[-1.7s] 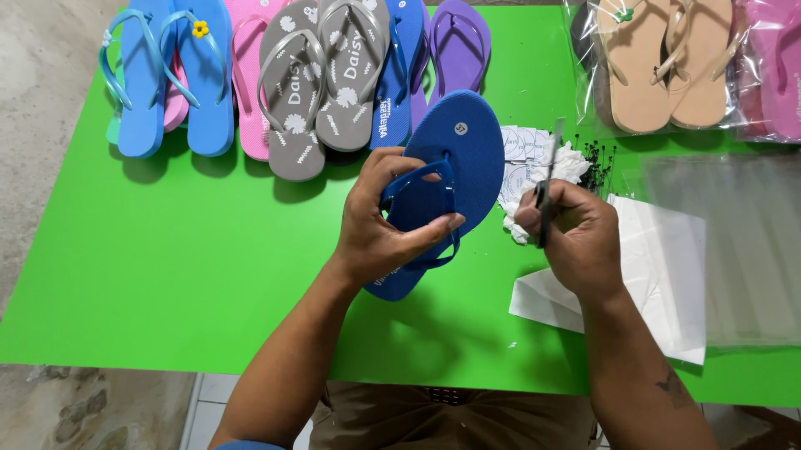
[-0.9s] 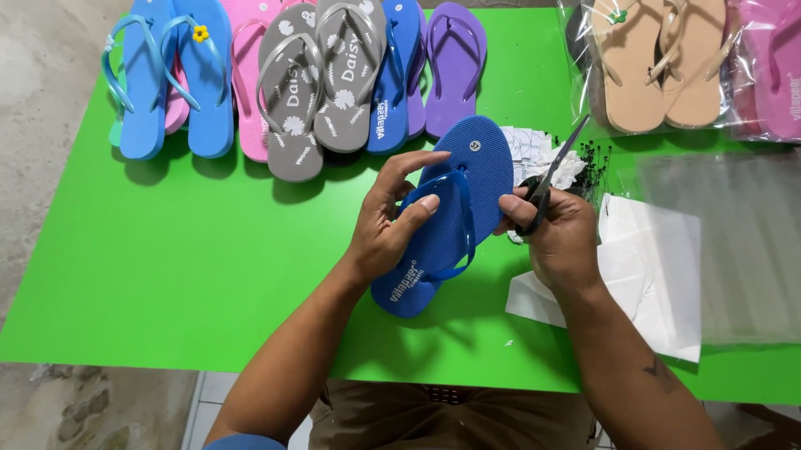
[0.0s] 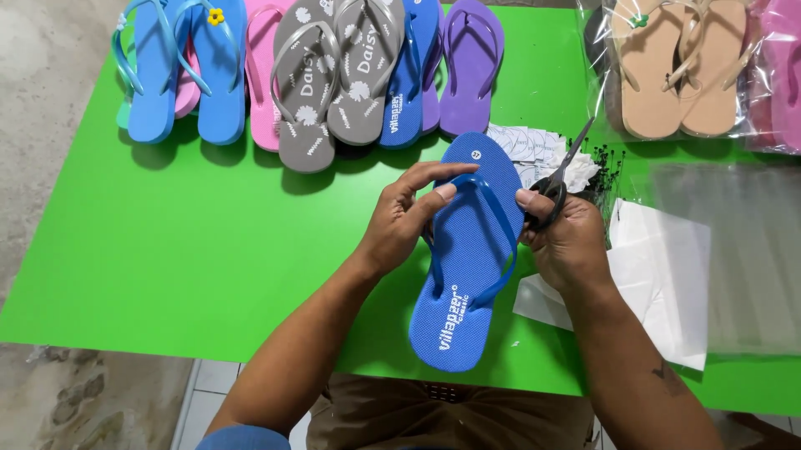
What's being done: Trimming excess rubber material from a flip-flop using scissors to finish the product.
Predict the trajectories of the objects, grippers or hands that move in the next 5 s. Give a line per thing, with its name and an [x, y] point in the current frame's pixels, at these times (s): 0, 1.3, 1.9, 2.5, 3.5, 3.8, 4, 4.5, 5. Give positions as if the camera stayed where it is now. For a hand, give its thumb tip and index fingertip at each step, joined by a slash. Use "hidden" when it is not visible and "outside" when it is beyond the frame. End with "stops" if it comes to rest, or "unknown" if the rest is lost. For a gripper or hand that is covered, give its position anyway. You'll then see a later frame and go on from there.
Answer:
blue flip-flop: [468, 250] [499, 209] [498, 212] [498, 211] [445, 246] stops
black-handled scissors: [556, 179] [617, 165] [615, 164] [615, 166] [514, 184] [531, 176] [560, 169] [577, 160] [622, 152]
left hand: [451, 187]/[471, 161] [462, 197]/[462, 175] [470, 215]/[468, 174] [466, 204]/[467, 170] [440, 179]/[429, 190] [409, 158]/[424, 184] [405, 158]/[425, 185] [402, 157]/[424, 187] [426, 162]/[415, 213]
right hand: [519, 195]/[520, 202] [568, 173]/[571, 186] [564, 172]/[568, 185] [568, 171]/[573, 185] [512, 207]/[531, 204] [516, 198]/[536, 206] [535, 183]/[560, 211] [548, 169]/[577, 201] [588, 159]/[610, 188]

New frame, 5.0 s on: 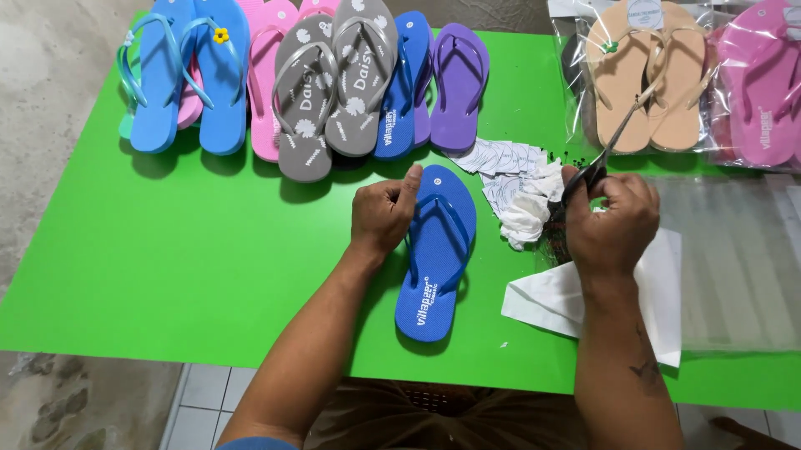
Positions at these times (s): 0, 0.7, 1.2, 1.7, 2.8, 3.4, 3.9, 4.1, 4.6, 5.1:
blue flip-flop: [436, 251] [437, 233] [432, 235] [446, 251] stops
blue flip-flop: [403, 86] [403, 86] [403, 86] [403, 86] [401, 83] [410, 78] [465, 64] [536, 83] [465, 164] [432, 180]
black-handled scissors: [598, 162] [571, 175] [578, 175] [574, 178] hidden hidden [562, 202] stops
left hand: [420, 171]/[409, 218] [426, 183]/[419, 197] [421, 180]/[407, 151] [423, 186]/[417, 163] [390, 141]/[402, 160] [389, 142]/[406, 153] [451, 170]/[455, 179] [479, 203]/[479, 202] [413, 157]/[440, 141] [433, 175]/[372, 120]
right hand: [568, 169]/[589, 195] [553, 191]/[574, 213] [559, 187]/[583, 208] [559, 190]/[582, 205] [541, 190]/[555, 203] [537, 189]/[552, 202] [530, 179]/[529, 198] [522, 207]/[523, 174] [480, 218]/[460, 230] [460, 233]/[463, 217]

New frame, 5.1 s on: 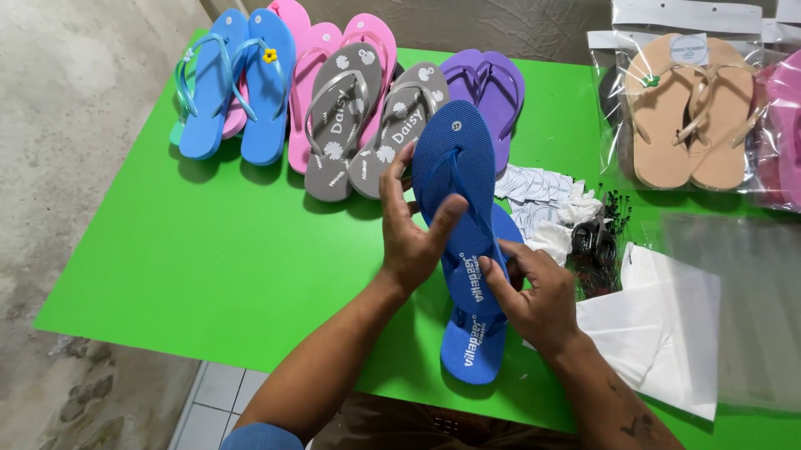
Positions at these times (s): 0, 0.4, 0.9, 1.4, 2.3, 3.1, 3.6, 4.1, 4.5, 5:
blue flip-flop: [461, 206] [453, 222] [483, 262] [484, 267] [487, 250] [462, 255] [458, 258] [463, 262] [463, 262] [455, 254]
black-handled scissors: [593, 238] [593, 238] hidden hidden [587, 234] [579, 205] [578, 204] [526, 217] [547, 207] [562, 217]
left hand: [463, 204]/[407, 146] [447, 214]/[468, 174] [465, 241]/[530, 254] [476, 234]/[531, 262] [480, 240]/[493, 199] [487, 225]/[457, 168] [495, 229]/[485, 208] [504, 247]/[499, 218] [498, 241]/[487, 197] [461, 201]/[436, 170]
right hand: [486, 261]/[489, 246] [511, 281]/[503, 233] [580, 220]/[569, 195] [549, 220]/[555, 205] [596, 243]/[610, 254] [592, 226]/[600, 227] [574, 220]/[566, 229] [543, 228]/[544, 226] [557, 229]/[546, 233] [577, 235]/[568, 254]

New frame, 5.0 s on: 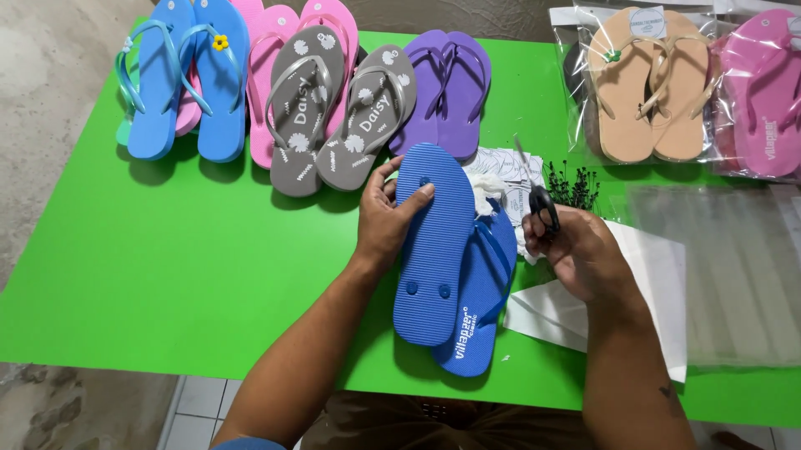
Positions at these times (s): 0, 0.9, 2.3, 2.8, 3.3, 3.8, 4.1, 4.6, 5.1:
blue flip-flop: [433, 243] [422, 228] [425, 257] [423, 259] [421, 258] [422, 262] [406, 252] [426, 265] [420, 281]
black-handled scissors: [536, 198] [526, 223] [496, 235] [492, 238] [490, 240] [548, 205] [536, 197] [519, 201] [497, 224]
left hand: [436, 188]/[408, 157] [427, 184]/[410, 146] [452, 224]/[456, 194] [449, 227]/[455, 198] [446, 225]/[454, 198] [426, 198]/[422, 149] [414, 192]/[424, 172] [437, 198]/[435, 188] [446, 208]/[444, 203]
right hand: [551, 215]/[544, 234] [528, 231]/[527, 251] [497, 270]/[518, 252] [497, 275]/[515, 256] [497, 273]/[521, 263] [523, 230]/[533, 231] [514, 218]/[530, 231] [512, 226]/[536, 227] [503, 243]/[531, 229]

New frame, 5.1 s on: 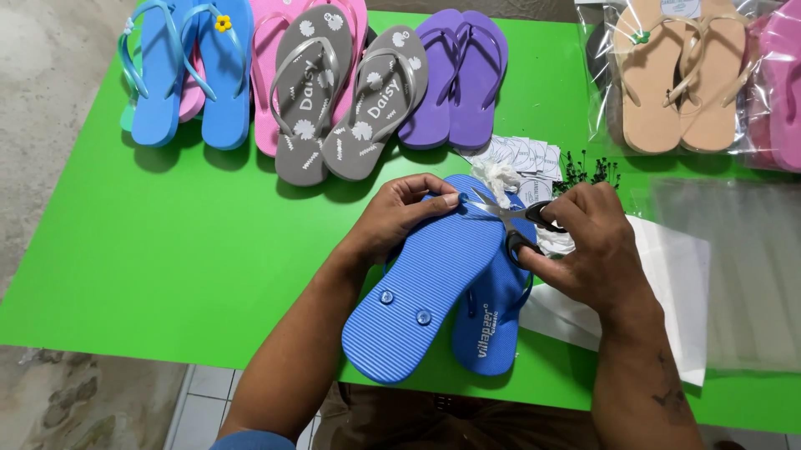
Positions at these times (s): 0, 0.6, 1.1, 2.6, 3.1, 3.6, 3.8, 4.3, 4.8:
blue flip-flop: [428, 275] [420, 278] [416, 279] [425, 265] [431, 236] [413, 243] [431, 279] [417, 267] [461, 276]
black-handled scissors: [511, 217] [505, 229] [506, 232] [510, 228] [560, 191] [566, 187] [569, 203] [573, 217] [588, 190]
left hand: [457, 200]/[455, 195] [457, 211]/[457, 208] [456, 215]/[458, 209] [459, 202]/[460, 196] [402, 151]/[414, 154] [406, 155]/[425, 133] [441, 187]/[465, 198] [463, 212]/[481, 221] [459, 243]/[489, 227]
right hand: [516, 237]/[547, 223] [520, 249]/[543, 228] [522, 255]/[543, 242] [513, 253]/[542, 254] [539, 208]/[545, 216] [550, 201]/[541, 214] [512, 222]/[542, 204] [515, 239]/[545, 214] [533, 219]/[564, 196]

